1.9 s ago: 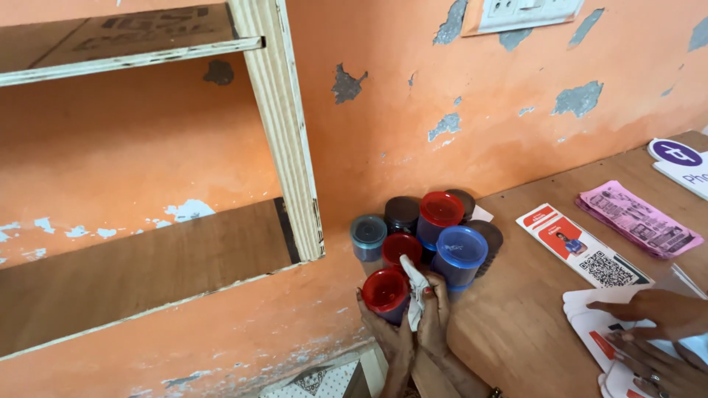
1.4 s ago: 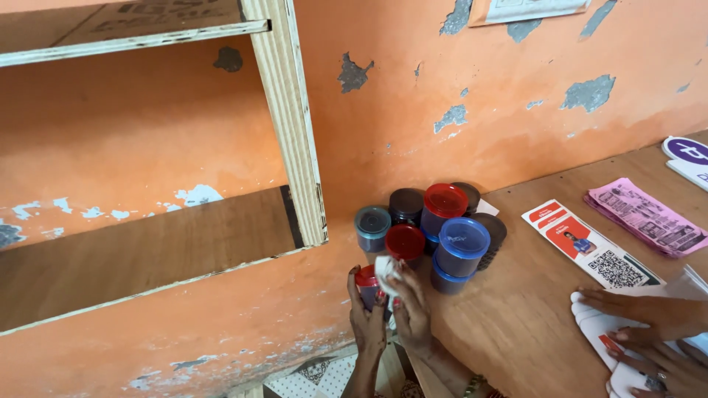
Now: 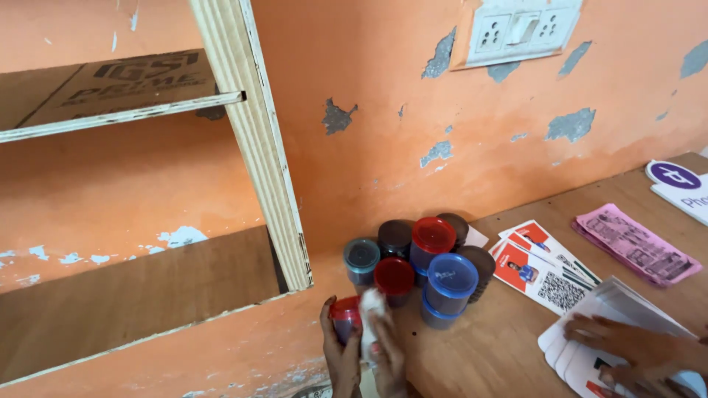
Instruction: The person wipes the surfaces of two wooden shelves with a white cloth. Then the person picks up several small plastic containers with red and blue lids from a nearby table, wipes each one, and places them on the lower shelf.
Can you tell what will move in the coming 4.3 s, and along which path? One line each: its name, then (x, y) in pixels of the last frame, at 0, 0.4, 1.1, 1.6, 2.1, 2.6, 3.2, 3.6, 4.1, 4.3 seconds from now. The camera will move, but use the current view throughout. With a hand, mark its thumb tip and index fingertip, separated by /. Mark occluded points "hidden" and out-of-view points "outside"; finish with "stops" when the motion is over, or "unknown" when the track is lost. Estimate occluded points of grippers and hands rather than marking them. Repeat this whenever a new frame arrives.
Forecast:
white cloth: (371, 315) (374, 308) (352, 316) (358, 308) (351, 312) (369, 305) (362, 316) (341, 317) (340, 321) (361, 317)
plastic container with red lid: (347, 318) (359, 325) (333, 325) (335, 318) (331, 323) (351, 330) (338, 333) (319, 318) (320, 322) (338, 333)
left hand: (355, 325)/(334, 301) (347, 325)/(331, 303) (343, 331)/(322, 306) (345, 326)/(326, 296) (340, 328)/(323, 304) (336, 324)/(318, 303) (324, 321)/(330, 302) (330, 321)/(311, 305) (331, 322)/(308, 307) (319, 322)/(330, 305)
right hand: (597, 382)/(564, 334) (437, 343)/(431, 303) (359, 352)/(360, 321) (362, 344)/(364, 315) (352, 343)/(357, 313) (374, 326)/(368, 313) (362, 330)/(351, 306) (345, 348)/(346, 315) (345, 354)/(344, 318) (369, 330)/(359, 305)

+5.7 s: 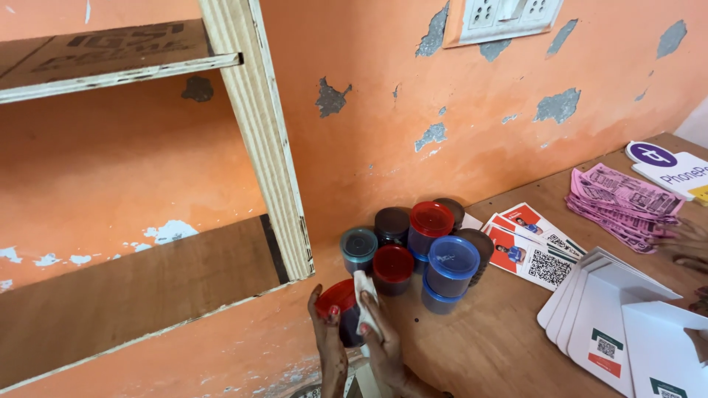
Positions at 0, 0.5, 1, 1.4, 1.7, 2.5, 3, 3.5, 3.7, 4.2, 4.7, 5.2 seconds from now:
white cloth: (365, 301) (363, 302) (369, 301) (377, 303) (368, 316) (366, 319) (399, 289) (366, 307) (389, 285) (373, 279) (375, 285) (370, 306)
plastic container with red lid: (342, 312) (342, 320) (347, 315) (342, 302) (343, 298) (335, 298) (357, 302) (378, 322) (382, 312) (370, 310) (365, 308) (360, 308)
left hand: (330, 305)/(319, 288) (327, 302)/(325, 290) (313, 304)/(335, 302) (321, 294)/(338, 296) (327, 289)/(338, 288) (336, 290)/(310, 295) (384, 312)/(335, 286) (406, 320)/(369, 287) (409, 324)/(369, 289) (396, 316)/(361, 290) (395, 317)/(355, 290) (387, 323)/(354, 285)
right hand: (368, 323)/(368, 298) (366, 320)/(362, 292) (378, 311)/(368, 294) (362, 329)/(380, 295) (368, 322)/(366, 305) (367, 321)/(363, 303) (405, 285)/(400, 272) (379, 318)/(373, 310) (397, 305)/(388, 288) (378, 293)/(377, 272) (379, 298)/(376, 286) (377, 315)/(368, 307)

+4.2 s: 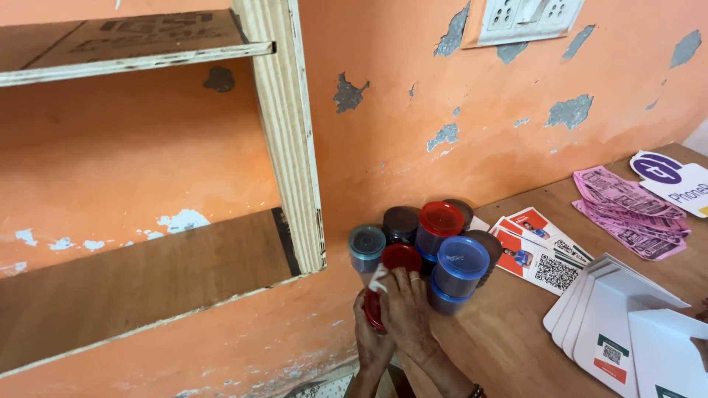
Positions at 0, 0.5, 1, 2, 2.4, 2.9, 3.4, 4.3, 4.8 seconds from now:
white cloth: (378, 279) (380, 285) (375, 306) (350, 306) (349, 308) (349, 313) (388, 300) (371, 300) (379, 310)
plastic container with red lid: (374, 310) (369, 308) (364, 308) (331, 305) (329, 312) (330, 308) (367, 316) (353, 313) (355, 320)
left hand: (399, 316)/(365, 290) (398, 317)/(359, 290) (390, 323)/(358, 285) (339, 303)/(322, 292) (338, 306)/(329, 299) (338, 306)/(329, 293) (345, 301)/(338, 287) (345, 302)/(348, 295) (337, 304)/(348, 295)
right hand: (383, 292)/(382, 272) (384, 297)/(381, 286) (381, 315)/(373, 307) (354, 339)/(354, 305) (355, 333)/(351, 304) (356, 341)/(352, 315) (397, 305)/(388, 287) (386, 325)/(379, 299) (386, 325)/(377, 304)

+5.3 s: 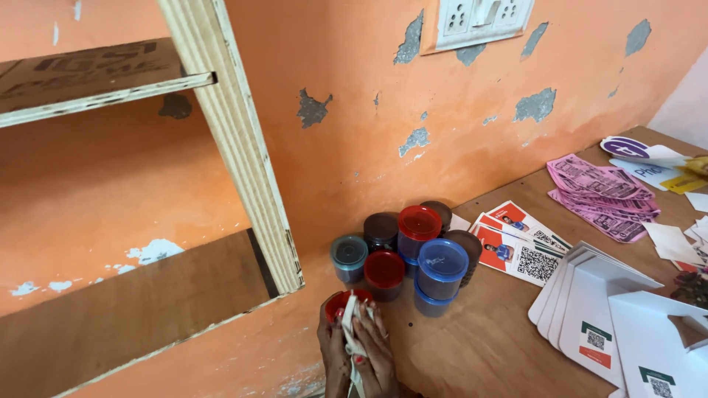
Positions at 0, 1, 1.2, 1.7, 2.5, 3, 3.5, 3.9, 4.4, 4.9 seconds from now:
white cloth: (352, 326) (349, 320) (373, 322) (372, 343) (289, 351) (234, 311) (233, 314) (315, 355) (440, 259) (396, 294)
plastic container with red lid: (340, 310) (328, 319) (346, 334) (330, 348) (235, 332) (201, 269) (216, 255) (221, 244) stops
plastic container with blue lid: (441, 269) (441, 269) (441, 269) (441, 269) (441, 269) (441, 269) (441, 269) (441, 269) (435, 264) (389, 307)
left hand: (340, 311)/(342, 299) (330, 312)/(325, 301) (316, 317)/(335, 301) (322, 338)/(307, 316) (249, 350)/(196, 315) (213, 292)/(166, 262) (195, 295)/(182, 259) (254, 352)/(256, 336) (378, 347)/(379, 326) (414, 346)/(360, 309)
right hand: (361, 349)/(359, 317) (361, 347)/(358, 318) (376, 329)/(361, 314) (375, 334)/(362, 321) (267, 363)/(270, 296) (224, 326)/(243, 268) (227, 323)/(241, 272) (304, 351)/(304, 327) (423, 267)/(440, 244) (382, 320)/(389, 293)

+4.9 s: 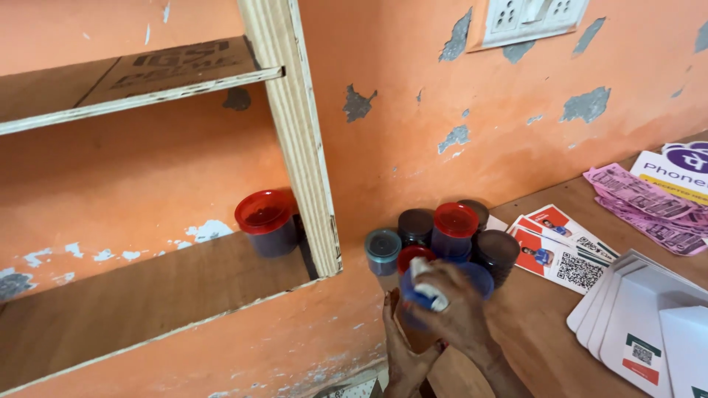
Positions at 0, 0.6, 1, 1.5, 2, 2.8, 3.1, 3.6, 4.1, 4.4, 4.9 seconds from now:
white cloth: (427, 285) (399, 314) (423, 298) (410, 303) (427, 306) (412, 292) (410, 294) (415, 303) (418, 306) (428, 300) (401, 292)
plastic container with blue lid: (421, 294) (418, 308) (412, 311) (415, 304) (411, 308) (401, 306) (398, 309) (395, 310) (397, 310) (410, 305) (389, 308)
left hand: (441, 339)/(389, 298) (419, 323)/(406, 307) (434, 319)/(401, 301) (426, 316)/(404, 298) (433, 326)/(381, 303) (393, 312)/(383, 292) (388, 309)/(377, 292) (376, 313)/(371, 293) (375, 315)/(373, 295) (405, 310)/(383, 286) (381, 305)/(377, 289)
right hand: (411, 308)/(419, 284) (416, 332)/(407, 318) (425, 321)/(422, 308) (415, 325)/(413, 311) (445, 319)/(433, 305) (420, 311)/(414, 287) (417, 311)/(413, 287) (419, 306)/(413, 285) (423, 302)/(414, 285) (432, 302)/(428, 280) (410, 309)/(406, 284)

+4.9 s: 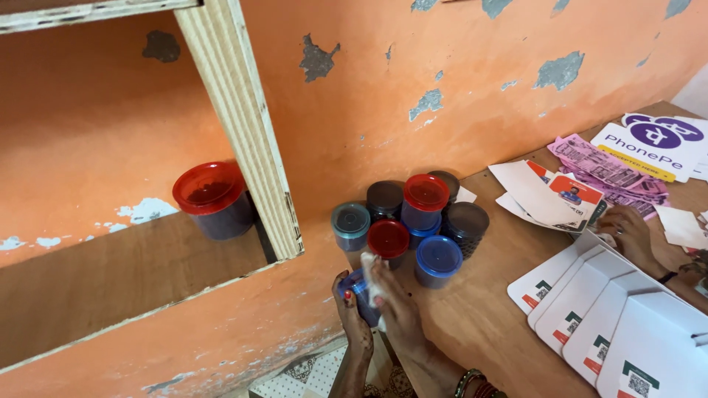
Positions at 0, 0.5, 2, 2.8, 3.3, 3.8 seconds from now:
white cloth: (371, 279) (366, 285) (382, 292) (383, 295) (365, 294) (375, 299)
left hand: (350, 292)/(346, 275) (355, 293)/(345, 276) (348, 291)/(344, 274) (341, 295)/(342, 277) (344, 291)/(334, 271) (334, 293)/(342, 283)
right hand: (380, 296)/(376, 270) (377, 302)/(371, 277) (383, 289)/(379, 266) (385, 288)/(375, 266) (365, 310)/(366, 275) (375, 299)/(369, 271)

